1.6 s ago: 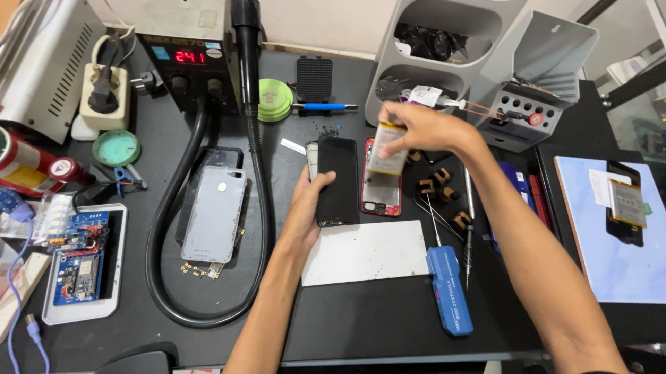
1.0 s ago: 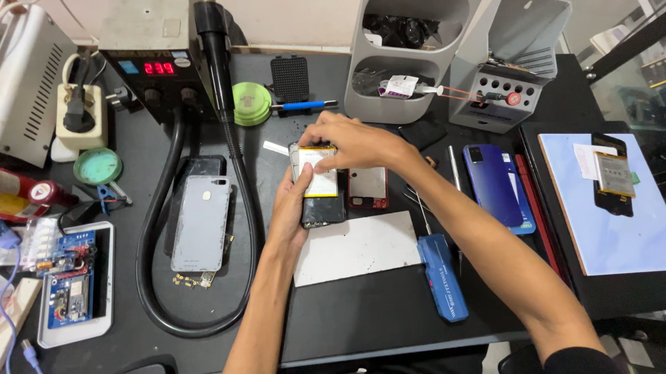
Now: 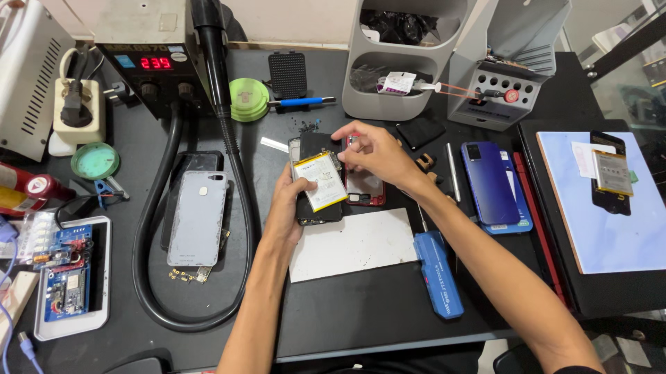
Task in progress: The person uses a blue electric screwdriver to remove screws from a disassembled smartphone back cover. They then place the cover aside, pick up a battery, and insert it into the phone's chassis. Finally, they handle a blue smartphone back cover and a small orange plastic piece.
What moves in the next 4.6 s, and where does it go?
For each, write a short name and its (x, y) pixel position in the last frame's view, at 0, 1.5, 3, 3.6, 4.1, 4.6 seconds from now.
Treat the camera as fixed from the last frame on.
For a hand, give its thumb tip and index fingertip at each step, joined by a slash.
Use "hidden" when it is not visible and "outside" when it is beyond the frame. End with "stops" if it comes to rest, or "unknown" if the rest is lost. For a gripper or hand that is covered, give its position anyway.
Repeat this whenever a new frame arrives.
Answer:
phone motherboard: (352, 144) (321, 150) (314, 152) stops
left hand: (312, 186)/(314, 155) (329, 192)/(322, 159) (319, 172)/(314, 157) (313, 171)/(312, 156) (300, 164)/(309, 154) (309, 167)/(314, 157)
right hand: (340, 156)/(334, 141) (341, 162)/(334, 135) (355, 166)/(359, 160) (351, 172)/(359, 165) (323, 174)/(324, 165) (352, 140)/(346, 133)

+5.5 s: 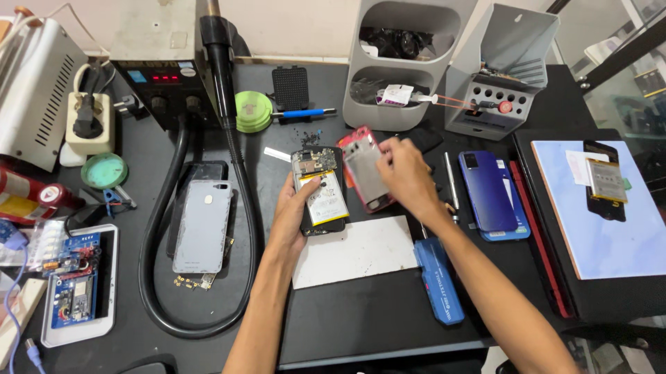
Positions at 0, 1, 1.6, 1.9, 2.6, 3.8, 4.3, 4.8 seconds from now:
white battery with yellow edges: (325, 197) (322, 195) (307, 192) (303, 190) (304, 191) (306, 193) (295, 191) (295, 191)
black phone screen assembly: (321, 191) (319, 190) (302, 186) (299, 186) (299, 186) (300, 187) (291, 186) (290, 186)
phone motherboard: (315, 161) (311, 161) (295, 156) (290, 155) (291, 155) (293, 156) (280, 155) (280, 156)
red phone frame: (367, 169) (374, 156) (326, 197) stops
small orange plastic piece: (348, 177) (348, 177) (348, 177) (349, 167) (353, 166) (357, 198) (358, 206) (358, 206)
tiny dark phone component: (324, 184) (321, 182) (306, 178) (301, 177) (302, 178) (304, 180) hidden hidden
left hand: (318, 180)/(316, 166) (317, 179)/(313, 166) (300, 176)/(297, 160) (295, 174)/(291, 158) (296, 177)/(293, 160) (298, 178)/(295, 161) (288, 173)/(285, 157) (287, 173)/(282, 155)
right hand: (383, 157)/(386, 148) (390, 154)/(379, 145) (364, 182)/(357, 179) (347, 179)/(363, 155) (348, 176)/(350, 156) (371, 203)/(356, 184) (336, 164)/(335, 135) (344, 148)/(338, 119)

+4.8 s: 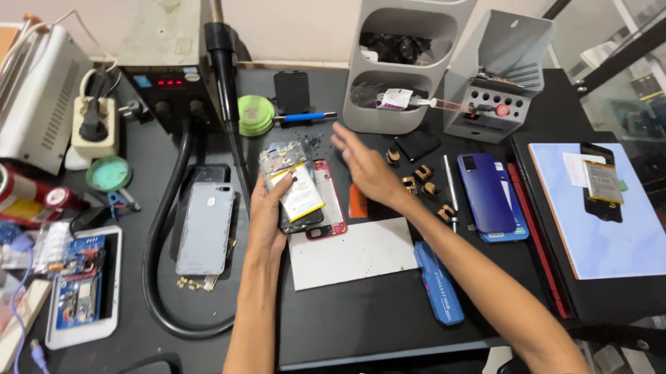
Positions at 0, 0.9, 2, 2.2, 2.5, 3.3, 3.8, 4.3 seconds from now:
white battery with yellow edges: (298, 192) (295, 190) (300, 192) (302, 193) (310, 197) (368, 176) (371, 173) (377, 169)
black phone screen assembly: (292, 188) (291, 186) (296, 187) (298, 187) (306, 190) (363, 172) (364, 170) (368, 162)
phone motherboard: (283, 158) (279, 156) (285, 157) (289, 157) (301, 160) (362, 144) (369, 142) (377, 144)
red phone frame: (324, 199) (324, 199) (342, 182) (367, 171) (379, 195) stops
left hand: (290, 175)/(284, 157) (285, 174)/(282, 159) (292, 175)/(289, 159) (296, 177)/(292, 161) (307, 179)/(307, 165) (375, 157)/(355, 151) (376, 161)/(340, 138) (403, 180)/(365, 142)
right hand: (345, 150)/(339, 122) (374, 190)/(369, 181) (361, 178)/(361, 160) (384, 164)/(392, 147) (394, 150)/(401, 130) (397, 175)/(400, 169) (425, 162)/(425, 155) (405, 159)/(406, 135)

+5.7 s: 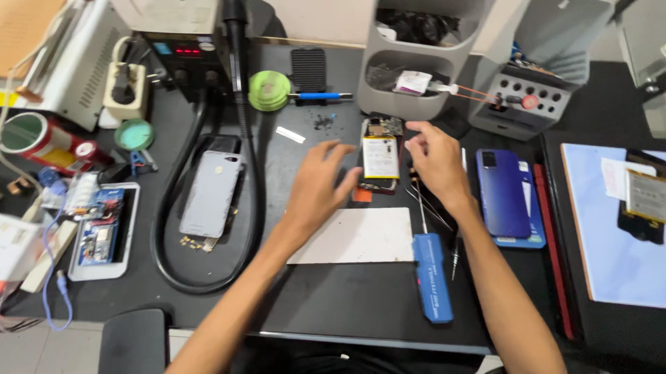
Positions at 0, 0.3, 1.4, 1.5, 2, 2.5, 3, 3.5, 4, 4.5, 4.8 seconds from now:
gray phone back cover: (210, 193) (206, 195) (281, 165) (295, 163) (347, 163) (379, 145) (383, 148) stops
left hand: (354, 174)/(349, 150) (252, 178)/(236, 157) (311, 194)/(286, 153) (324, 190)/(302, 150) (370, 183)/(347, 150) (412, 156)/(376, 133) (394, 166)/(376, 136) (399, 193)/(377, 133) (396, 184)/(371, 133) (360, 247)/(338, 207) (360, 262)/(342, 223)
right hand: (410, 142)/(410, 126) (392, 145)/(399, 151) (406, 152)/(390, 138) (401, 151)/(390, 139) (391, 148)/(397, 140) (425, 131)/(430, 125) (399, 123)/(400, 123) (404, 153)/(403, 130) (449, 179)/(469, 145) (478, 218)/(527, 188) (482, 214)/(531, 188)

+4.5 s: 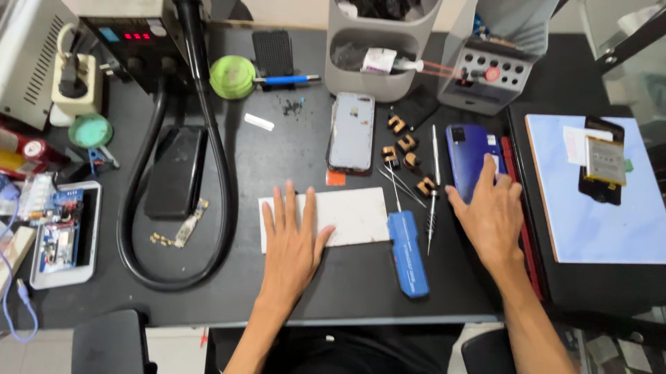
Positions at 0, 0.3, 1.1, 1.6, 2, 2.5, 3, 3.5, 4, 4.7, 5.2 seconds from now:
glossy blue smartphone: (475, 166) (475, 166) (475, 166) (475, 166) (475, 166) (475, 166) (475, 166) (475, 166) (434, 171) (290, 208) (293, 209)
blue electric screwdriver: (408, 253) (408, 253) (408, 253) (408, 253) (408, 253) (408, 253) (408, 253) (408, 253) (408, 253) (405, 246) (445, 217)
left hand: (333, 229)/(309, 190) (334, 245)/(313, 207) (303, 202)/(297, 201) (303, 115)/(284, 120) (280, 231)/(287, 199) (286, 208)/(272, 177) (276, 227)/(269, 198) (275, 200)/(267, 194) (353, 189)/(352, 199) (287, 200)/(306, 194) (291, 209)/(310, 211)
right hand: (449, 193)/(493, 159) (453, 188)/(497, 160) (453, 189)/(494, 163) (454, 185)/(496, 157) (450, 183)/(489, 157) (450, 187)/(490, 159) (449, 184)/(487, 158) (450, 184)/(489, 157) (422, 202)/(470, 156) (380, 247)/(408, 208) (417, 222)/(447, 186)

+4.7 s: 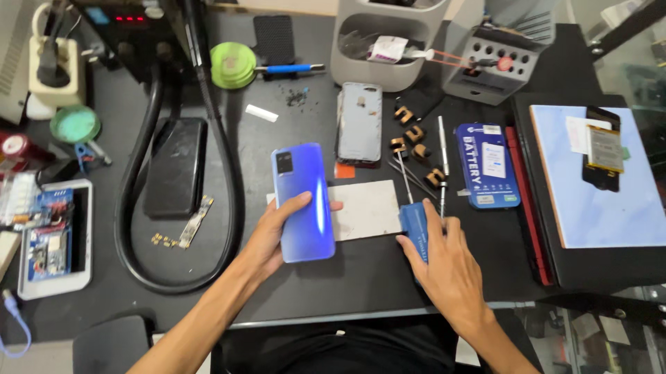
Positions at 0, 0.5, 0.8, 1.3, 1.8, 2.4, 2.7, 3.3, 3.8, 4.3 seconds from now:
small orange plastic piece: (344, 170) (344, 170) (344, 170) (344, 170) (339, 171) (336, 192) (354, 218) (368, 219) (400, 211) (387, 219)
glossy blue smartphone: (303, 203) (306, 204) (303, 204) (294, 198) (284, 201) (267, 191) (270, 191) (297, 166) (321, 178) (323, 186)
blue electric screwdriver: (418, 238) (459, 208) (490, 185) (499, 186) stops
left hand: (309, 195)/(323, 188) (312, 205)/(329, 206) (312, 203)/(331, 205) (300, 198)/(320, 199) (279, 199)/(301, 203) (250, 184)/(286, 193) (257, 183)/(289, 188) (295, 157)/(322, 157) (327, 172)/(353, 174) (334, 185)/(357, 190)
right hand: (401, 241)/(429, 200) (440, 214)/(470, 177) (476, 188)/(502, 157) (402, 191)/(398, 170) (358, 180)/(360, 178) (336, 191)/(348, 183) (359, 211)/(368, 203) (374, 224)/(369, 213) (394, 221)/(402, 205) (389, 222)/(388, 213)

